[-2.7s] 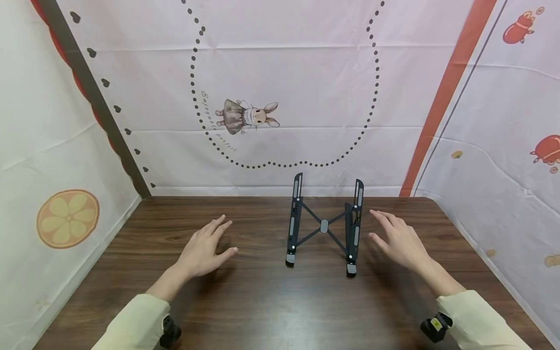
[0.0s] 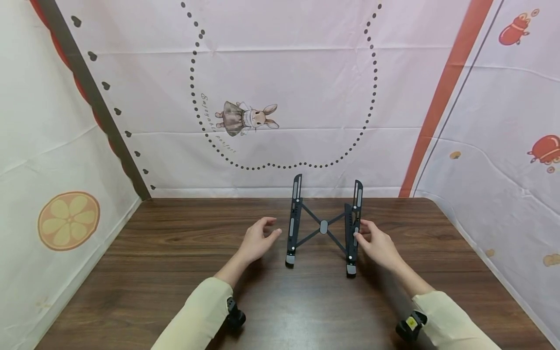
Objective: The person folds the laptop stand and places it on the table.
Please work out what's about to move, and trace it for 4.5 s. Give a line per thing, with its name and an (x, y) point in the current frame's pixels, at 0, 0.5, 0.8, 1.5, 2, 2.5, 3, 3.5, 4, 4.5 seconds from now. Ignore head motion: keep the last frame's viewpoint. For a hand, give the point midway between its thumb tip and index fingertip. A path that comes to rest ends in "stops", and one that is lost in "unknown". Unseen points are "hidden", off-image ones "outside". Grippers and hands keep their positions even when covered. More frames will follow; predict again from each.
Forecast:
black folding laptop stand: (324, 227) (324, 227) (324, 227) (323, 228) (318, 229) (312, 230) (305, 230) (296, 230) (288, 232) (285, 233)
left hand: (275, 225) (282, 224) (286, 225) (287, 228) (282, 232) (278, 234) (270, 235) (260, 237) (252, 238) (248, 239)
right hand: (356, 228) (355, 229) (354, 234) (351, 237) (346, 237) (341, 237) (333, 238) (325, 235) (317, 237) (314, 239)

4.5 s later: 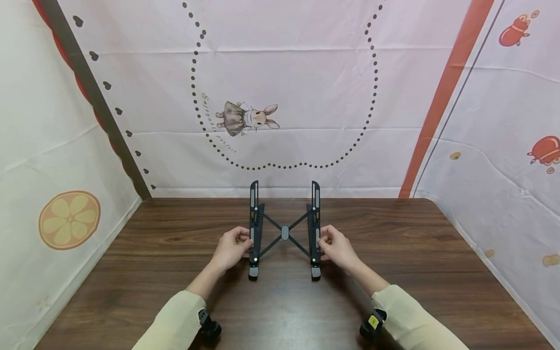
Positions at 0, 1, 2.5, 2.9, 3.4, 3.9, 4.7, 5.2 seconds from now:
left hand: (248, 239) (248, 239) (255, 240) (256, 240) (259, 240) (262, 241) (265, 241) (268, 241)
right hand: (314, 239) (315, 240) (310, 240) (308, 240) (306, 239) (301, 240) (297, 240) (294, 241)

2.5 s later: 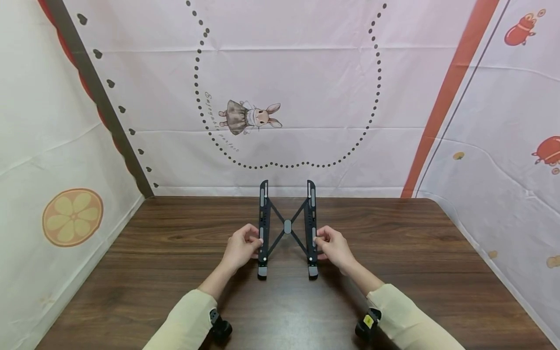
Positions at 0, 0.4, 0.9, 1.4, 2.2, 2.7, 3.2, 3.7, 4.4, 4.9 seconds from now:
left hand: (257, 238) (258, 238) (261, 239) (264, 239) (267, 239) (270, 239) (274, 239) (277, 240) stops
right hand: (312, 239) (310, 239) (308, 239) (303, 239) (299, 239) (296, 240) stops

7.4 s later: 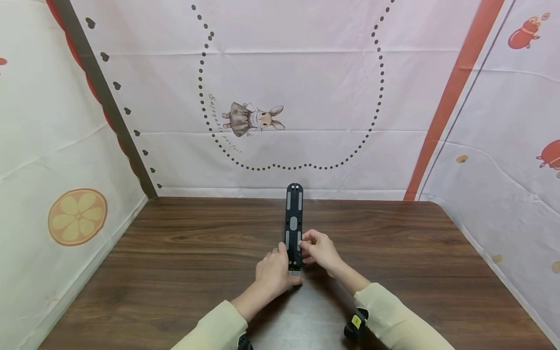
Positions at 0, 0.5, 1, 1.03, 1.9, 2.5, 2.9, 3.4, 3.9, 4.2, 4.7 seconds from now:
left hand: (291, 269) (286, 268) (280, 266) (279, 266) (265, 262) (259, 259) (257, 257) (254, 254) (252, 252) (250, 254) (250, 257)
right hand: (296, 243) (297, 245) (296, 243) (296, 243) (305, 224) (313, 213) stops

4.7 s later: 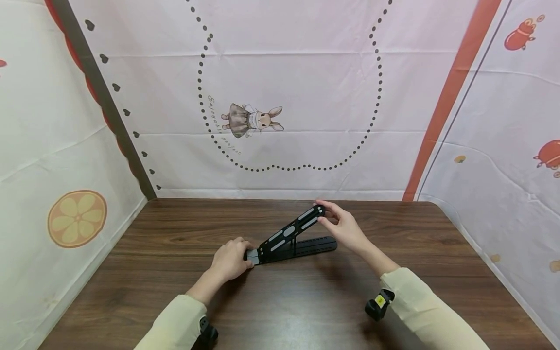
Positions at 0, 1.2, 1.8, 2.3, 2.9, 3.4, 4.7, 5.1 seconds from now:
left hand: (250, 257) (248, 247) (247, 242) (247, 238) (247, 234) (254, 235) (266, 230) (267, 228)

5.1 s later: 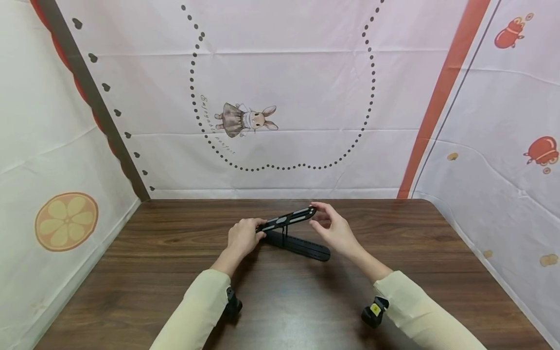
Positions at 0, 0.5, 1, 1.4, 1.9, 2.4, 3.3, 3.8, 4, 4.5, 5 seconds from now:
right hand: (308, 213) (311, 232) (315, 245) (318, 252) (319, 254) (318, 259) (316, 268) (315, 273) (313, 276) (309, 280) (305, 282)

